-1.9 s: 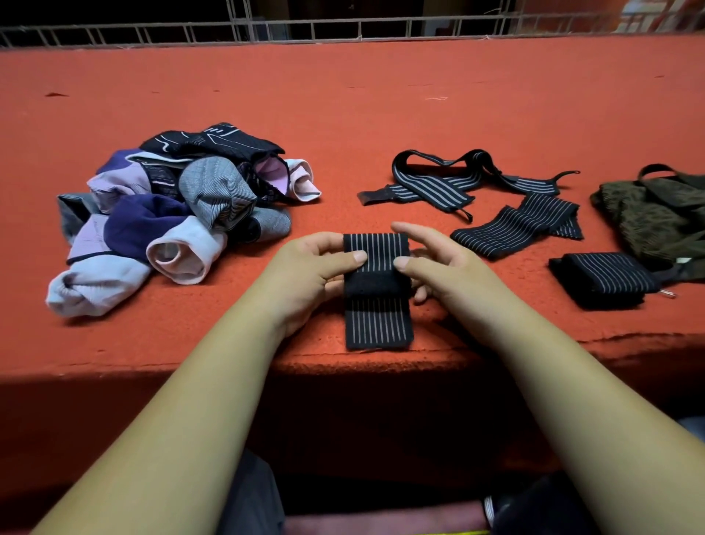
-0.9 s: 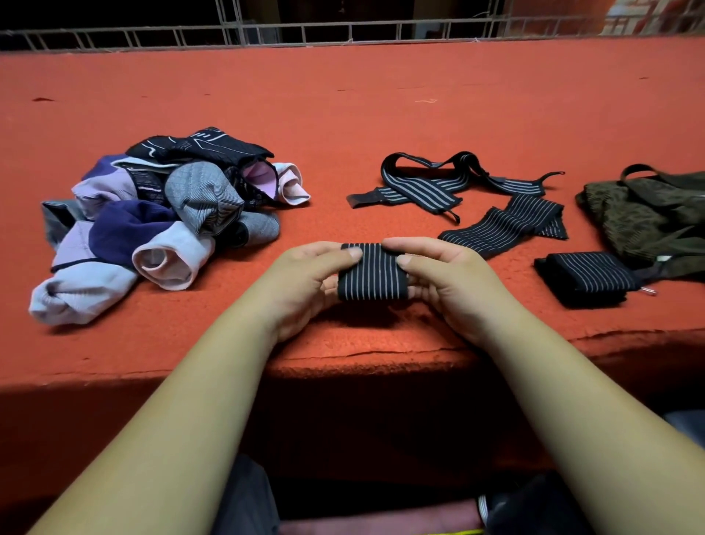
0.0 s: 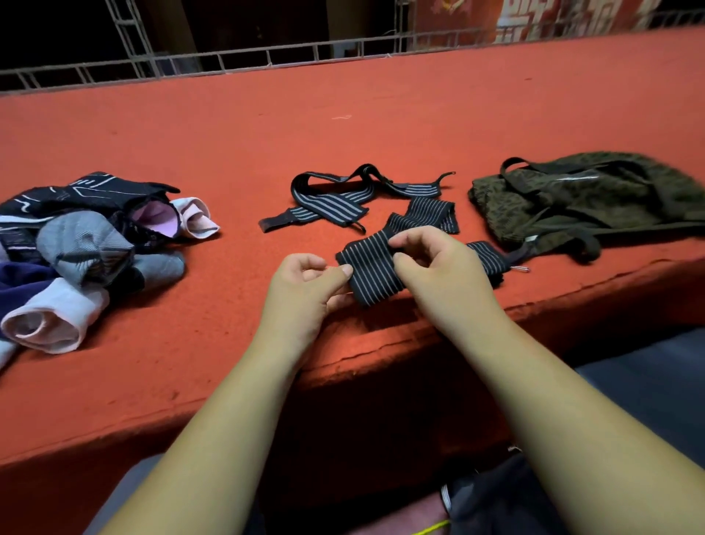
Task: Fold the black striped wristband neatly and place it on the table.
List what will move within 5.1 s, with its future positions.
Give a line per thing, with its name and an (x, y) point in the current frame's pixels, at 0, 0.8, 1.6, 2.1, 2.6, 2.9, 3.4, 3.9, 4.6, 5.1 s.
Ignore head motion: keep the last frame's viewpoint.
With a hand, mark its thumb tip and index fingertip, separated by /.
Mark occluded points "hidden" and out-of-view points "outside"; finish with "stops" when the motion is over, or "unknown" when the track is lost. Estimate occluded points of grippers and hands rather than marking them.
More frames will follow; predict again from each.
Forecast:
black wristband with thin white stripes: (372, 268) (464, 255) (459, 243) (457, 239) (476, 235) stops
black wristband with thin white stripes: (424, 217) (424, 217) (424, 217) (407, 228) (371, 235) (329, 265) (251, 319) (275, 369) (287, 331) (299, 347)
left hand: (345, 272)/(329, 267) (461, 263)/(448, 248) (461, 249)/(452, 243) (386, 260)/(385, 246) (331, 212)/(336, 225) (269, 242)/(283, 258) (194, 278)/(215, 316) (236, 275)/(240, 265) (224, 255)/(222, 247) (243, 309)/(240, 294)
right hand: (400, 258)/(391, 246) (503, 241)/(489, 230) (494, 236)/(478, 239) (494, 214)/(496, 202) (408, 239)/(401, 215) (341, 271)/(356, 215) (296, 286)/(289, 291) (285, 294)/(261, 300) (274, 295)/(277, 317) (298, 287)/(280, 298)

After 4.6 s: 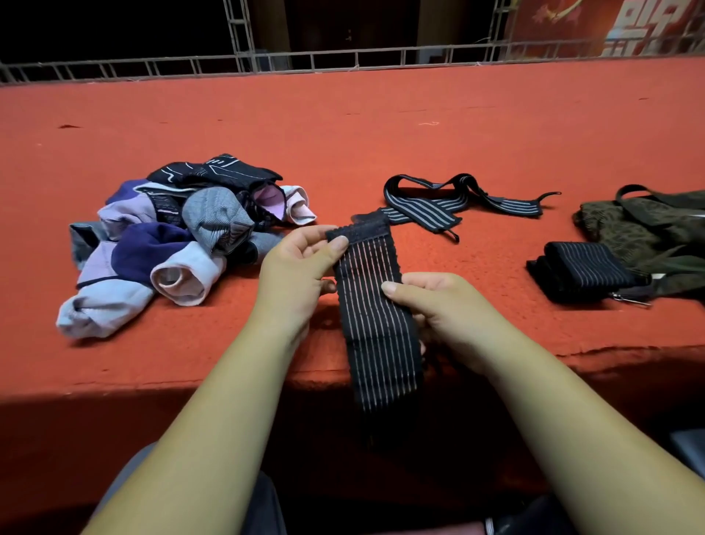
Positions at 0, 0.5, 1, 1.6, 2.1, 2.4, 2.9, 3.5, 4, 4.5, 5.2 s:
black wristband with thin white stripes: (380, 325) (385, 344) (383, 346) (385, 343) (386, 334) (387, 336) (385, 345) (385, 325) (395, 337) (389, 328) (395, 325)
left hand: (342, 243)/(339, 236) (350, 296)/(350, 282) (353, 310)/(363, 294) (358, 292)/(346, 279) (363, 289)/(361, 273) (361, 292)/(365, 272) (369, 295)/(368, 283) (368, 285)/(367, 275) (361, 265)/(381, 290) (368, 284)/(368, 275) (357, 288)/(363, 278)
right hand: (385, 289)/(381, 310) (401, 285)/(380, 293) (404, 283)/(380, 290) (400, 304)/(387, 278) (407, 290)/(394, 295) (414, 294)/(395, 275) (409, 299)/(396, 278) (407, 294)/(399, 295) (423, 295)/(407, 276) (406, 302)/(399, 303) (427, 297)/(401, 286)

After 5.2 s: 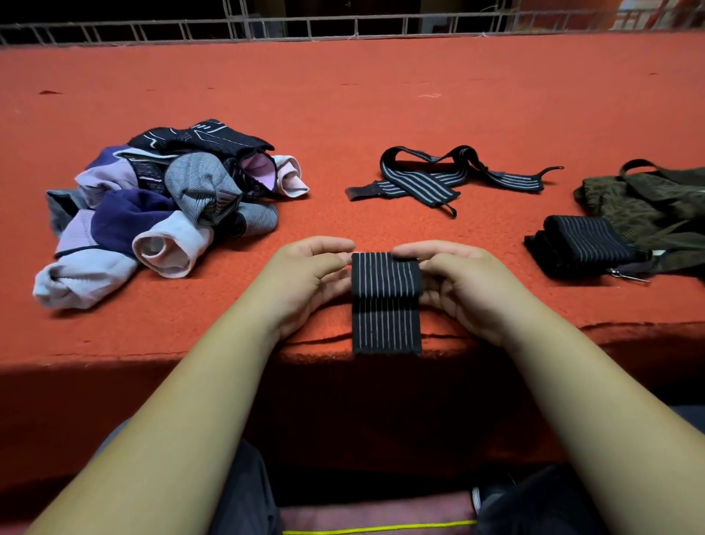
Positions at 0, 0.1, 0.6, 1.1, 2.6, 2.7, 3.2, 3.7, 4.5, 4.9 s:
black wristband with thin white stripes: (387, 298) (383, 295) (376, 280) (382, 259) (403, 253) (418, 246) (621, 208) (597, 229) (607, 229) (597, 222)
left hand: (348, 261)/(355, 251) (349, 253)/(358, 258) (355, 247)/(360, 242) (356, 264)/(364, 259) (383, 258)/(386, 240) (395, 251)/(395, 233) (569, 218)/(566, 205) (567, 245)/(561, 233) (562, 232)/(558, 241) (457, 226)/(470, 218)
right hand: (420, 270)/(394, 258) (421, 270)/(394, 257) (400, 271)/(389, 268) (406, 265)/(394, 245) (434, 265)/(427, 230) (449, 260)/(441, 225) (654, 221)/(637, 195) (622, 240)/(608, 223) (641, 230)/(634, 215) (580, 204)/(572, 193)

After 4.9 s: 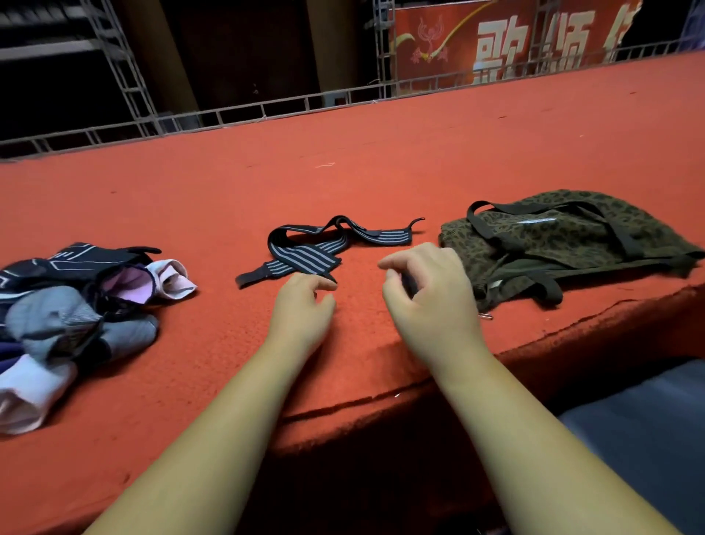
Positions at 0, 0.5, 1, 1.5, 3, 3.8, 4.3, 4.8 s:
black wrist wrap with wide grey stripes: (297, 253) (297, 253) (298, 251) (294, 325) (291, 390) (295, 391) (272, 368) (266, 369)
black wrist wrap with wide grey stripes: (366, 235) (366, 235) (366, 235) (366, 235) (366, 235) (321, 284) (326, 260) (326, 260)
left hand: (327, 299)/(337, 290) (310, 283)/(305, 266) (300, 267)/(300, 271) (259, 386)/(262, 396) (251, 366)/(248, 392) (248, 308)/(250, 286) (228, 322)/(226, 283) (204, 298)/(207, 288)
right hand: (394, 273)/(385, 265) (338, 303)/(333, 296) (345, 295)/(337, 285) (317, 290)/(327, 281) (277, 341)/(265, 309) (337, 291)/(322, 283) (277, 293)/(274, 308) (253, 308)/(241, 293)

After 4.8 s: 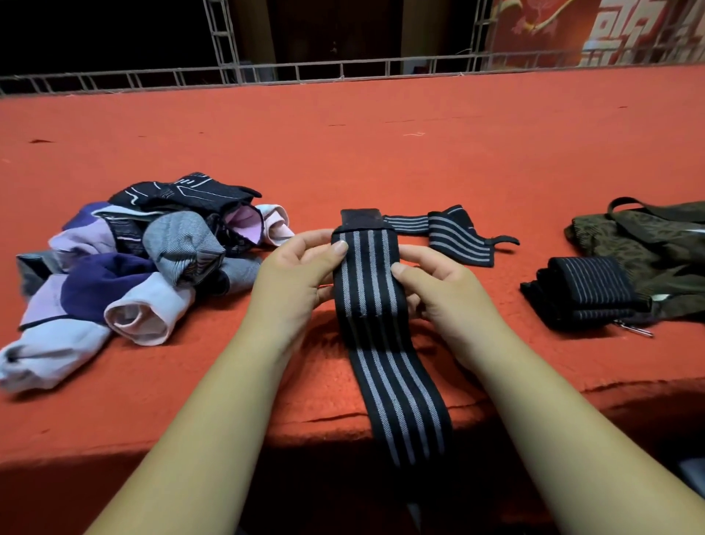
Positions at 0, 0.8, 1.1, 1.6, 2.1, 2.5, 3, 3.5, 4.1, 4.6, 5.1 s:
black wrist wrap with wide grey stripes: (382, 336) (366, 370) (365, 374) (364, 377) (364, 360) (361, 356) (364, 349) (368, 372) (368, 364) (372, 355) (372, 347)
left hand: (344, 249)/(343, 239) (346, 298)/(350, 279) (336, 295)/(348, 278) (344, 288)/(345, 267) (349, 280)/(355, 272) (348, 292)/(343, 275) (348, 303)/(347, 285) (332, 303)/(344, 283) (347, 299)/(347, 286) (355, 301)/(358, 296) (352, 293)/(353, 286)
right hand: (392, 269)/(380, 251) (393, 299)/(382, 282) (393, 292)/(374, 278) (379, 284)/(373, 270) (383, 279)/(382, 263) (367, 305)/(366, 302) (380, 300)/(363, 283) (395, 304)/(372, 293) (369, 313)/(366, 288) (382, 296)/(380, 294) (390, 297)/(376, 282)

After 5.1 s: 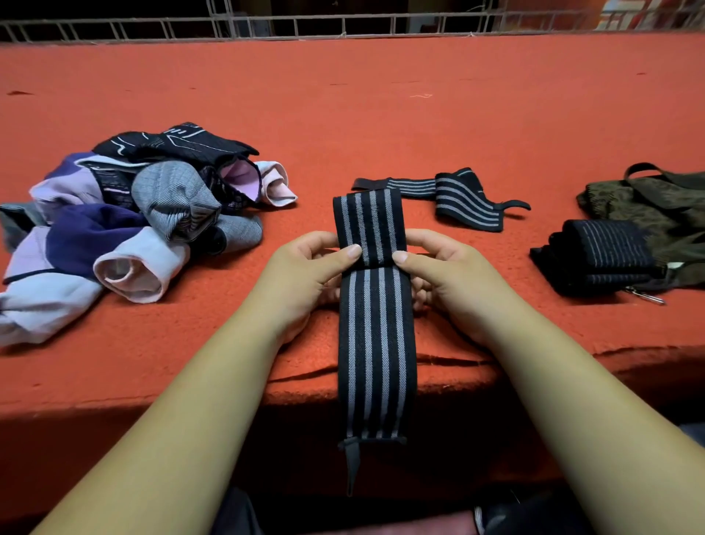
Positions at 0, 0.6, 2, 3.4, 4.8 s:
black wrist wrap with wide grey stripes: (376, 309) (378, 324) (378, 275) (412, 239) (537, 207)
left hand: (356, 252)/(357, 246) (352, 241)/(363, 249) (355, 263)/(364, 252) (400, 250)/(411, 235) (480, 236)/(473, 194)
right hand: (396, 257)/(382, 242) (404, 256)/(388, 240) (403, 259)/(388, 237) (448, 235)/(451, 225) (511, 263)/(495, 253)

